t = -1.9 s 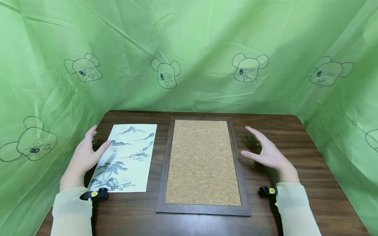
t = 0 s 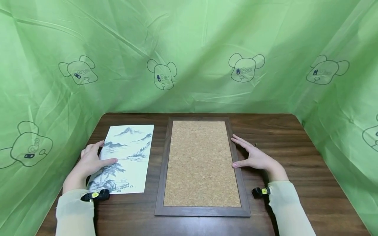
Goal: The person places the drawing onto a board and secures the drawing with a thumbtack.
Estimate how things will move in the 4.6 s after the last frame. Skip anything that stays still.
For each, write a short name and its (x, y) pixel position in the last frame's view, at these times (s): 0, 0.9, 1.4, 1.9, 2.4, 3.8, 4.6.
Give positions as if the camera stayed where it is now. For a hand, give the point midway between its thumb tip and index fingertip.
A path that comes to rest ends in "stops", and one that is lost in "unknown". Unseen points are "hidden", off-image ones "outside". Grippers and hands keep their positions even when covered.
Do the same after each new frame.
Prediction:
ink landscape drawing on white paper: (123, 157) (125, 151) (127, 143) (152, 135) (195, 160) (202, 157) (202, 158)
left hand: (107, 150) (103, 140) (108, 128) (130, 124) (172, 146) (176, 149) (176, 149)

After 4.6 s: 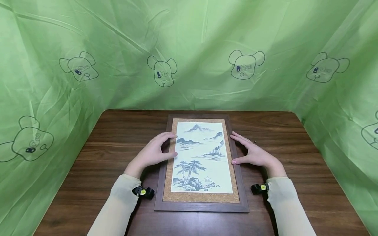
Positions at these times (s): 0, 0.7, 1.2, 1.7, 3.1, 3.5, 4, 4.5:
small metal thumbtack: (255, 142) (255, 142) (255, 142) (255, 141) (251, 141) (247, 140) (235, 140) (221, 129)

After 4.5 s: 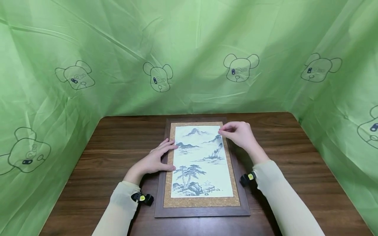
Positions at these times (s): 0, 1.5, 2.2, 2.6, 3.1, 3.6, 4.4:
small metal thumbtack: (219, 132) (201, 128) stops
right hand: (219, 132) (200, 128) stops

